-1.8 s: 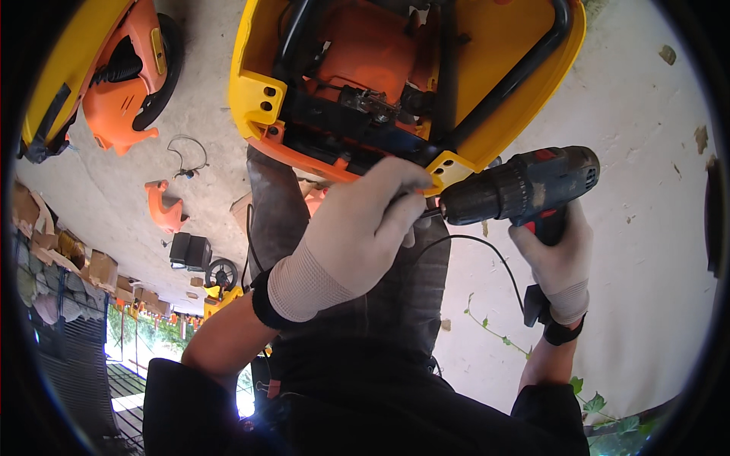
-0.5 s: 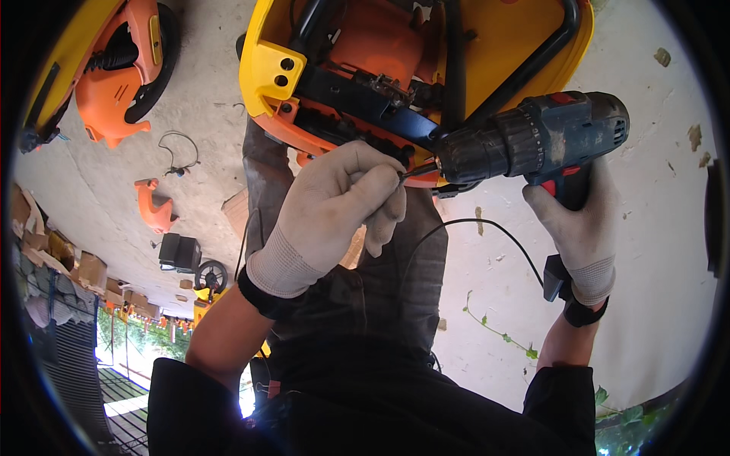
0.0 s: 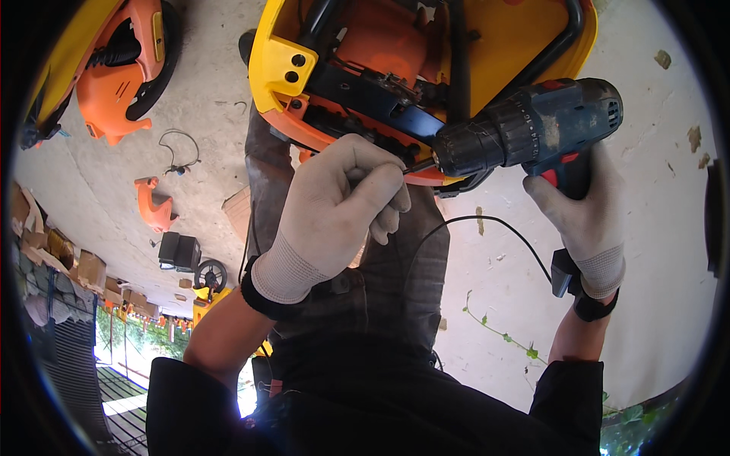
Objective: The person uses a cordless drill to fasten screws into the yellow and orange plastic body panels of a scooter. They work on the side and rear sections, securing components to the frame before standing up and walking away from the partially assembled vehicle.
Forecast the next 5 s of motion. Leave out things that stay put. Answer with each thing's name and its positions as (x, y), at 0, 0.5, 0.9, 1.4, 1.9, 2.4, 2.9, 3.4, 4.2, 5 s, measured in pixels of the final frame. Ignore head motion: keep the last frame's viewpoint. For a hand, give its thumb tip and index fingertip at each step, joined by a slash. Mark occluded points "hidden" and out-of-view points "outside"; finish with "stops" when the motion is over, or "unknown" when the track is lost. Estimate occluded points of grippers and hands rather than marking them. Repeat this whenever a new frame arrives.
dark blue cordless drill: (545, 125) (537, 116) (533, 30) outside (489, 6) (551, 72) (551, 88) (540, 89) (527, 82) (539, 22)
small black screw: (404, 172) (399, 164) (391, 71) (374, 48) (364, 64) (370, 108) (372, 125) (356, 141) (361, 144) (380, 64)
left hand: (388, 169)/(395, 171) (353, 135)/(390, 155) (290, 150)/(301, 174) (291, 125)/(290, 159) (260, 150)/(291, 134) (335, 126)/(362, 112) (340, 144)/(360, 138) (348, 148)/(348, 127) (350, 150)/(352, 136) (305, 130)/(312, 159)
right hand: (529, 181)/(555, 142) (525, 170)/(552, 132) (532, 84)/(574, 75) (498, 45)/(541, 40) (494, 66)/(547, 60) (539, 136)/(571, 111) (544, 156)/(569, 125) (526, 156)/(558, 124) (526, 166)/(559, 121) (543, 88)/(580, 72)

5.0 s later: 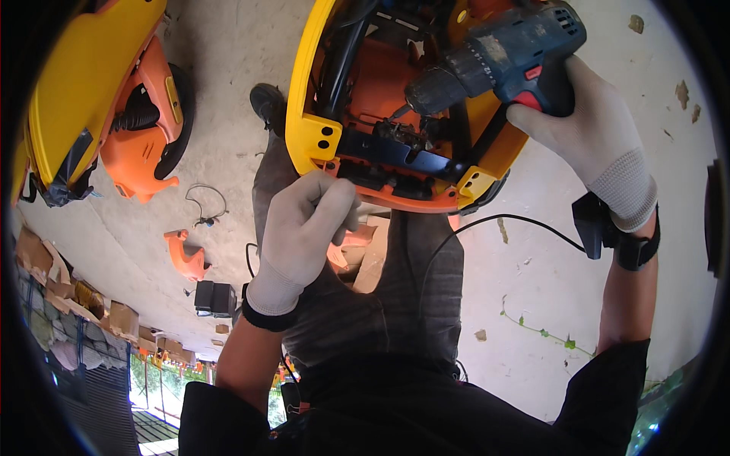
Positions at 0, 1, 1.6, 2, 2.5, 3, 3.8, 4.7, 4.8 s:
dark blue cordless drill: (511, 51) (431, 36) (403, 28) (400, 30) (394, 31) (395, 31) (389, 36) stops
small black screw: (390, 119) (363, 113) hidden hidden hidden hidden hidden hidden hidden
left hand: (343, 186)/(351, 207) (328, 179)/(331, 212) (329, 180)/(333, 209) (331, 180)/(336, 205) (330, 179)/(334, 206) (331, 179)/(335, 203) (325, 176)/(332, 208) stops
right hand: (524, 113)/(555, 86) (458, 81)/(490, 64) (430, 56)/(448, 41) (431, 55)/(451, 42) (425, 56)/(443, 41) (428, 53)/(443, 39) (425, 55)/(434, 40) (423, 61)/(437, 39) (426, 62)/(444, 38)

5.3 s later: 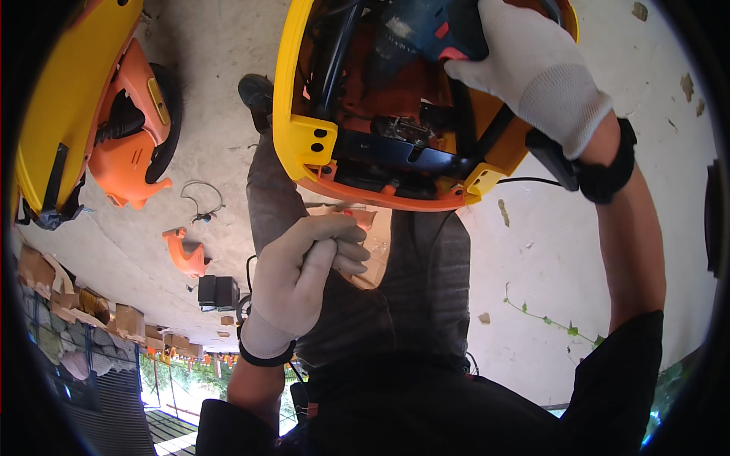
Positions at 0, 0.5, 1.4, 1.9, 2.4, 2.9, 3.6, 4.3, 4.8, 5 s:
dark blue cordless drill: (422, 23) (534, 72) (522, 107) (523, 105) (535, 101) (458, 24) (442, 28) (441, 37) (447, 41) (437, 35)
small black screw: hidden hidden (382, 195) (389, 197) (401, 195) (423, 104) (423, 112) hidden hidden hidden
left hand: (324, 241)/(348, 222) (352, 203)/(374, 191) (368, 201)/(377, 189) (373, 200)/(386, 195) (364, 179)/(392, 191) (341, 198)/(353, 224) (350, 193)/(359, 220) (363, 198)/(368, 217) (357, 191)/(368, 219) (344, 189)/(359, 216)
right hand: (464, 63)/(498, 33) (537, 141)/(558, 96) (529, 176)/(545, 122) (532, 181)/(548, 118) (542, 174)/(562, 113) (527, 61)/(550, 33) (476, 65)/(490, 42) (474, 69)/(488, 49) (478, 75)/(490, 61) (463, 72)/(466, 55)

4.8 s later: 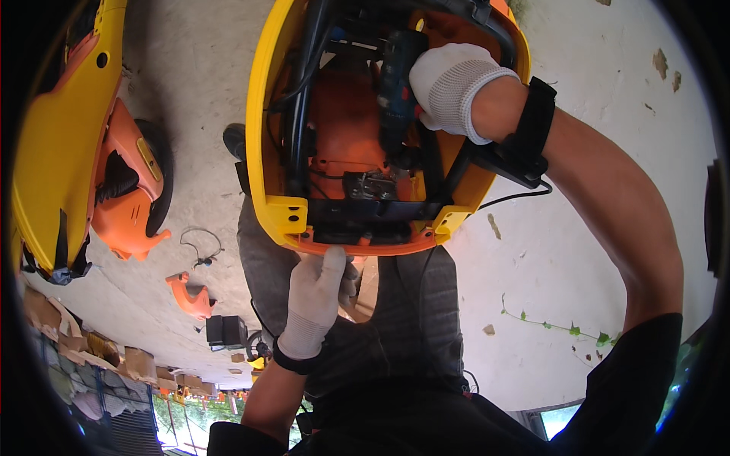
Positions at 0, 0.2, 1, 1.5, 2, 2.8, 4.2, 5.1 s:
dark blue cordless drill: (399, 84) (389, 81) (396, 105) (396, 109) (398, 112) (542, 111) (475, 241) (470, 241)
left hand: (333, 244)/(349, 264) (322, 244)/(340, 263) (323, 239)/(342, 261) (322, 239)/(341, 263) (323, 239)/(341, 264) (340, 271)/(350, 265) (318, 321)/(323, 322) (425, 228)/(410, 223)
right hand: (433, 113)/(444, 95) (418, 113)/(419, 94) (418, 124)/(412, 103) (422, 121)/(414, 100) (430, 124)/(421, 105) (537, 172)/(560, 123) (467, 260)/(474, 259) (459, 254)/(458, 252)

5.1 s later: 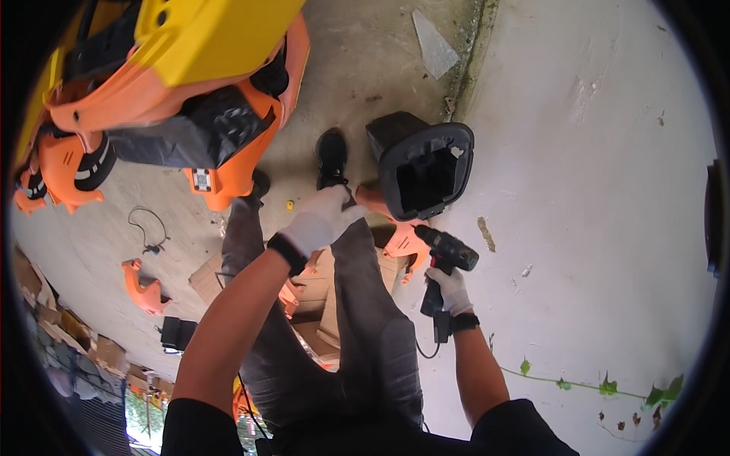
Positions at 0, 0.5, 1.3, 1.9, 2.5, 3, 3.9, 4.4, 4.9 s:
dark blue cordless drill: (449, 253) (429, 280) (413, 287) (453, 281) (219, 234) (74, 182) hidden hidden (78, 338)
black plastic storage bin: (420, 163) (425, 167) (398, 167) (262, 327) (161, 402) (185, 395) (152, 362) (142, 365) (144, 366)
left hand: (363, 212)/(345, 206) (396, 172)/(373, 172) (392, 214)/(376, 217) (286, 400)/(285, 392) (187, 415)/(200, 406) (203, 405)/(207, 398) (158, 367)/(156, 369) (142, 365)/(140, 365) (146, 367)/(144, 367)
right hand: (431, 270)/(431, 268) (412, 297)/(414, 292) (398, 300)/(404, 291) (440, 296)/(446, 283) (178, 265)/(174, 233) (80, 191)/(79, 169) (39, 255)/(35, 243) (62, 308)/(59, 301) (80, 339)/(77, 334)

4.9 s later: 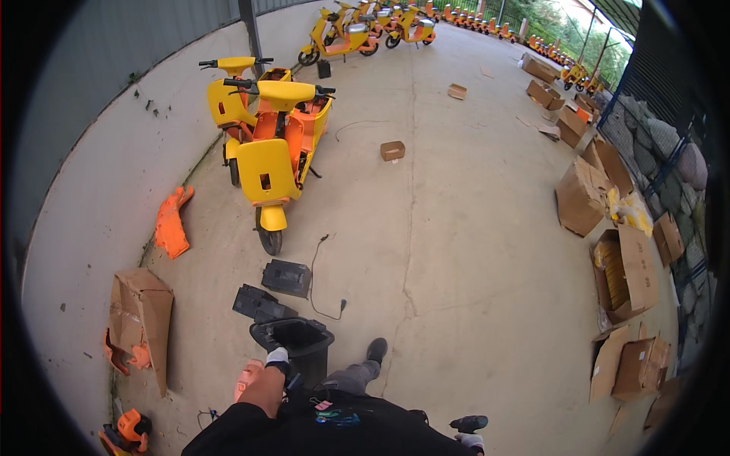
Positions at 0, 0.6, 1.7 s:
dark blue cordless drill: (470, 424) hidden (468, 154)
black plastic storage bin: (294, 347) (339, 253) (360, 186)
left hand: (285, 347)/(284, 352) (331, 269)/(333, 274) (363, 197)/(362, 206)
right hand: (462, 425)/(462, 429) (498, 324)/(502, 327) (475, 156)/(478, 158)

